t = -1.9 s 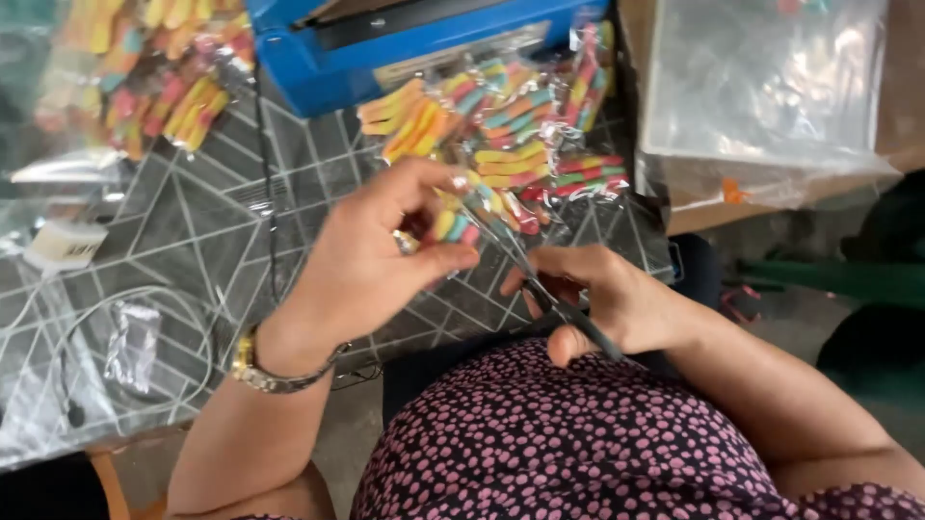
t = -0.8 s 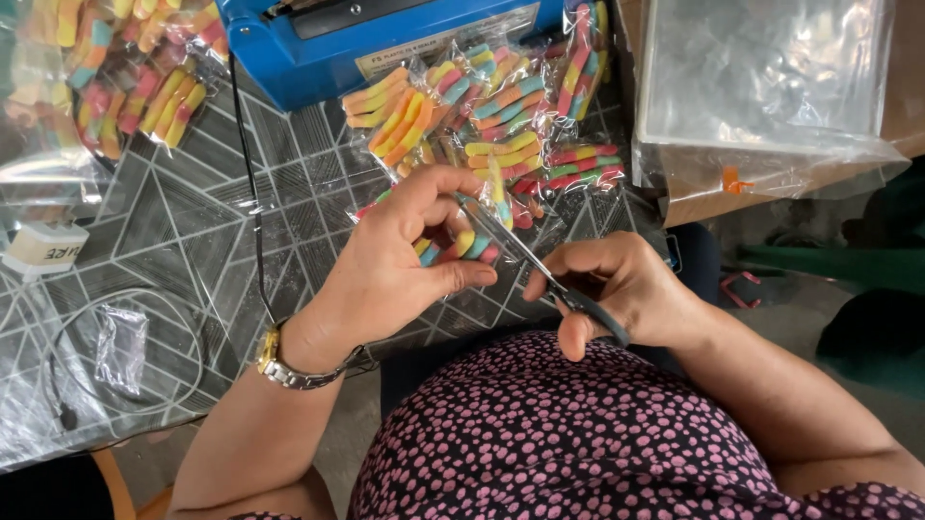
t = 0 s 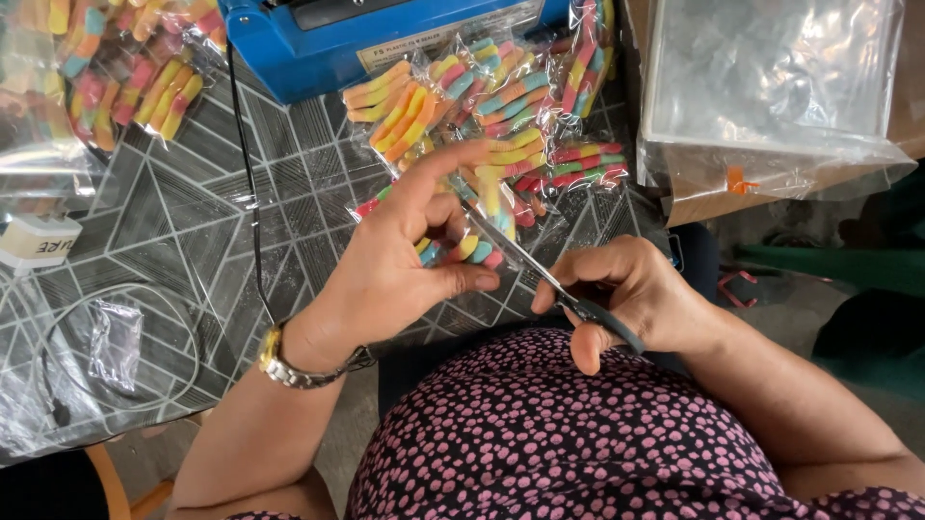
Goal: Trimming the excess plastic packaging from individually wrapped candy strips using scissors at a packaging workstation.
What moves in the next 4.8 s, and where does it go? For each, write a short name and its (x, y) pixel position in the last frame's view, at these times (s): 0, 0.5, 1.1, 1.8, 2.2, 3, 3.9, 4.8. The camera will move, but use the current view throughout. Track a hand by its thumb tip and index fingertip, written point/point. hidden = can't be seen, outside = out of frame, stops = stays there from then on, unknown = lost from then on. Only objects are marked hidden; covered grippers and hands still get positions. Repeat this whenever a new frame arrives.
black-handled scissors: (555, 286) (556, 298) (671, 258) (581, 281) (579, 291) (546, 324) (567, 284) (561, 297)
multicolor gummy worm packet strip: (474, 234) (489, 262) (551, 139) (576, 67) stops
yellow gummy worm packet strip: (171, 98) (171, 98) (171, 98) (176, 89) (182, 153) (360, 194) (507, 208) (497, 269)
left hand: (503, 280)/(491, 142) (511, 295)/(525, 264) (594, 171)/(515, 168) (218, 111)/(174, 60) (219, 166)/(193, 156) (381, 254)/(381, 176) (501, 278)/(508, 171) (517, 317)/(545, 259)
right hand: (588, 354)/(540, 313) (579, 358)/(529, 316) (689, 326)/(614, 259) (589, 340)/(547, 282) (587, 355)/(546, 299) (557, 376)/(498, 314) (572, 343)/(541, 299) (581, 363)/(536, 315)

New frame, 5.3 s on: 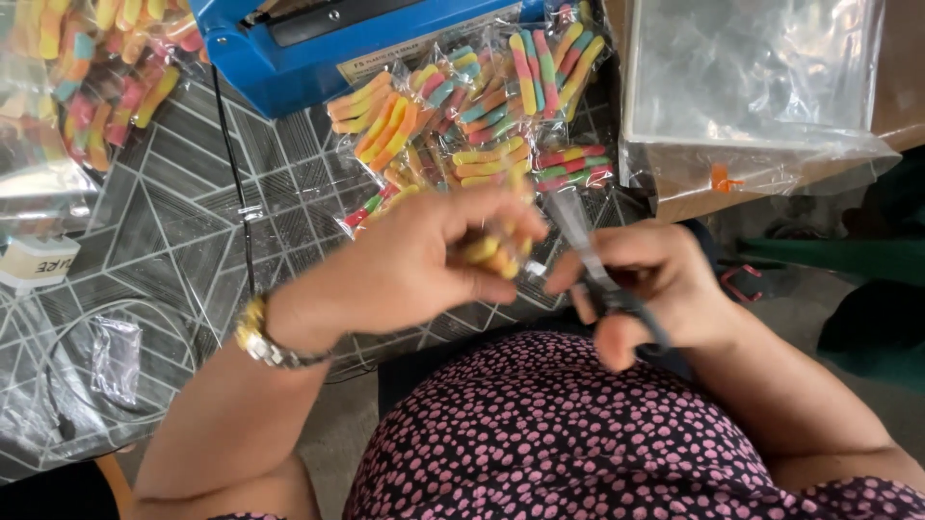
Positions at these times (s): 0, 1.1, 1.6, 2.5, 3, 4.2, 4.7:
black-handled scissors: (603, 285) (564, 293) (554, 295) (548, 300) (540, 328) (549, 313) (549, 315)
yellow gummy worm packet strip: (499, 243) (531, 69) stops
pink and blue gummy worm packet strip: hidden hidden (132, 176) (357, 163) (395, 224) (495, 280) (506, 295)
yellow, pink and blue gummy worm packet strip: hidden hidden (132, 136) (306, 210) stops
left hand: (517, 291)/(536, 254) (170, 104)/(140, 86) (123, 96)/(116, 97) (326, 240)/(283, 193) (370, 274)/(396, 182) (471, 322)/(529, 233) (487, 338)/(546, 248)
right hand: (623, 352)/(558, 289) (576, 361)/(532, 300) (563, 365)/(522, 306) (548, 378)/(518, 311) (555, 388)/(497, 323) (559, 378)/(521, 330) (567, 383)/(512, 335)

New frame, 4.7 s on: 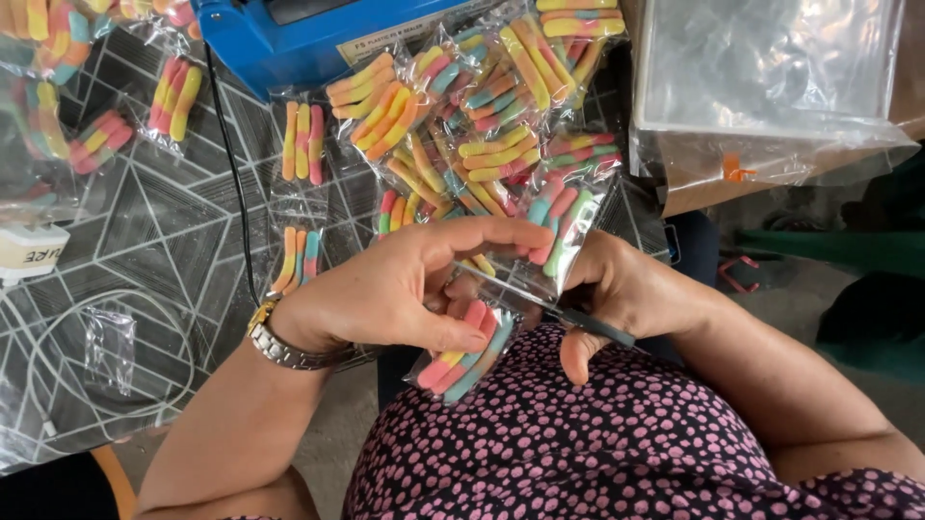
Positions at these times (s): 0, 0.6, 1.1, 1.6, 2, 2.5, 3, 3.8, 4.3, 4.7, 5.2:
black-handled scissors: (555, 309) (636, 332) (575, 317) (532, 329) (527, 320) (538, 312) (533, 311) (532, 311) (655, 296) (617, 291) (565, 317)
pink and blue gummy worm packet strip: (512, 289) (584, 59) (600, 103) stops
yellow, pink and blue gummy worm packet strip: (301, 202) (301, 202) (295, 206) (306, 249) (436, 266) (458, 272) (468, 283) (493, 293) (591, 105) (564, 65) (564, 65)
left hand: (492, 333)/(554, 240) (540, 75)/(575, 31) (317, 225)/(261, 174) (339, 253)/(350, 188) (450, 315)/(483, 224) (466, 314)/(509, 233) (475, 325)/(516, 247) (500, 344)/(541, 257) (592, 137)/(647, 79) (343, 67)/(333, 83) (212, 104)/(157, 61)
right hand: (575, 379)/(516, 330) (667, 407)/(583, 340) (608, 387)/(541, 336) (541, 385)/(497, 344) (538, 382)/(499, 337) (546, 378)/(522, 333) (537, 377)/(516, 332) (554, 383)/(499, 335) (694, 380)/(614, 314) (645, 366)/(583, 310) (584, 390)/(537, 336)

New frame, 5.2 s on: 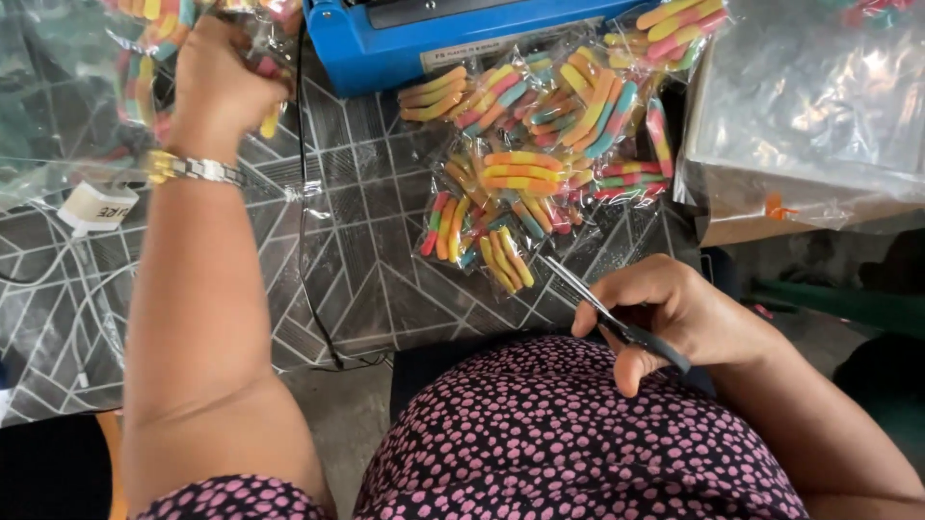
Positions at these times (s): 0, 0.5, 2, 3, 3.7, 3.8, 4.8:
black-handled scissors: (611, 319) (585, 322) (584, 306) (712, 282) (670, 294) (652, 298) (596, 309)
yellow and pink gummy worm packet strip: (269, 79) (343, 159) (500, 273) (594, 216) (713, 19) stops
pink and blue gummy worm packet strip: (184, 118) (184, 118) (184, 118) (184, 118) (147, 131) (144, 133) (425, 205)
left hand: (288, 91)/(247, 47) (366, 175)/(369, 110) (521, 269)/(548, 240) (625, 258)/(639, 251) (256, 97)/(257, 97) (202, 110)/(202, 91) (429, 152)/(451, 107)
right hand: (626, 389)/(580, 336) (612, 380)/(535, 329) (601, 375)/(560, 329) (744, 364)/(678, 298) (681, 355)/(643, 307) (663, 360)/(618, 306) (595, 375)/(550, 297)

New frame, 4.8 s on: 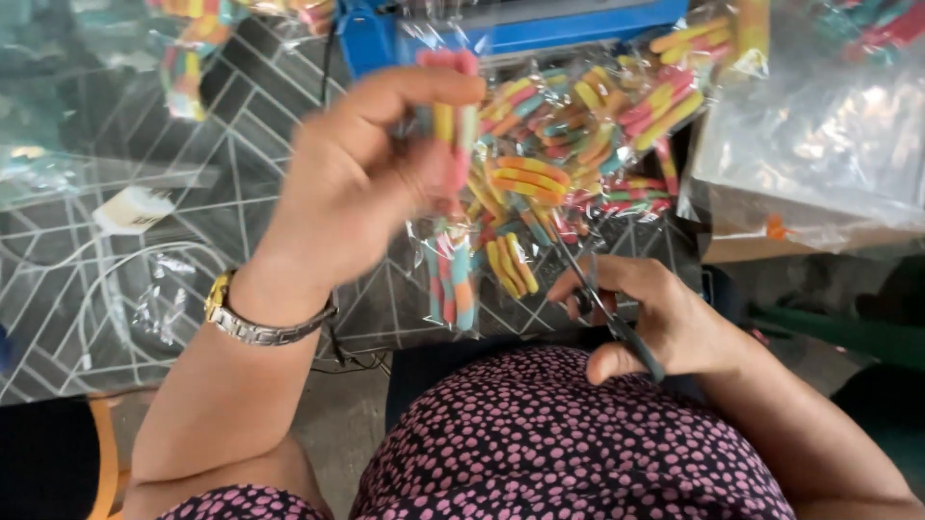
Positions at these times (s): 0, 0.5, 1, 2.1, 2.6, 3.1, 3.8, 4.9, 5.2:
black-handled scissors: (603, 312) (600, 321) (593, 321) (587, 320) (691, 327) (635, 313) (604, 342) (584, 313) (584, 304)
pink and blue gummy worm packet strip: (451, 195) (509, 267) (522, 276) (540, 292) (672, 87) (620, 58) stops
multicolor gummy worm packet strip: (188, 58) (188, 58) (188, 58) (188, 58) (188, 58) (188, 58) (214, 33) (526, 218) (532, 237)
left hand: (454, 149)/(480, 106) (504, 291)/(578, 169) (519, 296)/(609, 186) (539, 331)/(622, 225) (615, 96)/(731, 56) (275, 1)/(278, 14) (235, 62)/(164, 6) (516, 233)/(526, 217) (524, 256)/(539, 219)
right hand: (600, 374)/(557, 300) (606, 382)/(560, 329) (592, 381)/(568, 339) (616, 382)/(564, 341) (743, 405)/(650, 350) (667, 373)/(603, 335) (619, 388)/(570, 359) (591, 368)/(540, 318) (590, 353)/(546, 311)

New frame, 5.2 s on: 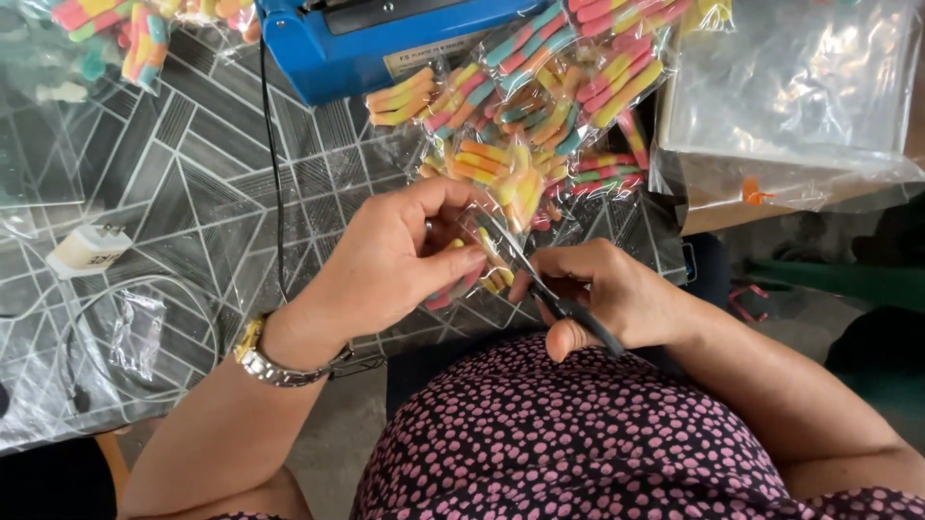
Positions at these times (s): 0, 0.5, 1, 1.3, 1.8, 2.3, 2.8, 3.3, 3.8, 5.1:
black-handled scissors: (549, 296) (548, 290) (535, 303) (535, 304) (650, 291) (693, 269) (606, 296) (550, 318) (575, 295) (558, 319)
multicolor gummy worm packet strip: (484, 234) (479, 236) (474, 268) (478, 278) (523, 238) (616, 22) stops
multicolor gummy worm packet strip: (146, 40) (146, 40) (146, 40) (146, 40) (146, 40) (146, 40) (176, 29) (265, 132) (492, 240) (498, 294)
left hand: (482, 254)/(494, 213) (477, 257)/(484, 218) (490, 288)/(514, 233) (498, 300)/(514, 248) (539, 266)/(559, 236) (561, 61)/(599, 12) (173, 58)/(160, 50) (285, 168)/(266, 93) (490, 290)/(495, 209) (494, 317)/(521, 289)
right hand: (556, 349)/(515, 305) (556, 351)/(529, 311) (558, 364)/(514, 322) (560, 366)/(517, 323) (700, 359)/(605, 310) (709, 329)/(643, 280) (630, 359)/(575, 311) (568, 377)/(508, 325) (611, 345)/(538, 315) (585, 363)/(532, 345)

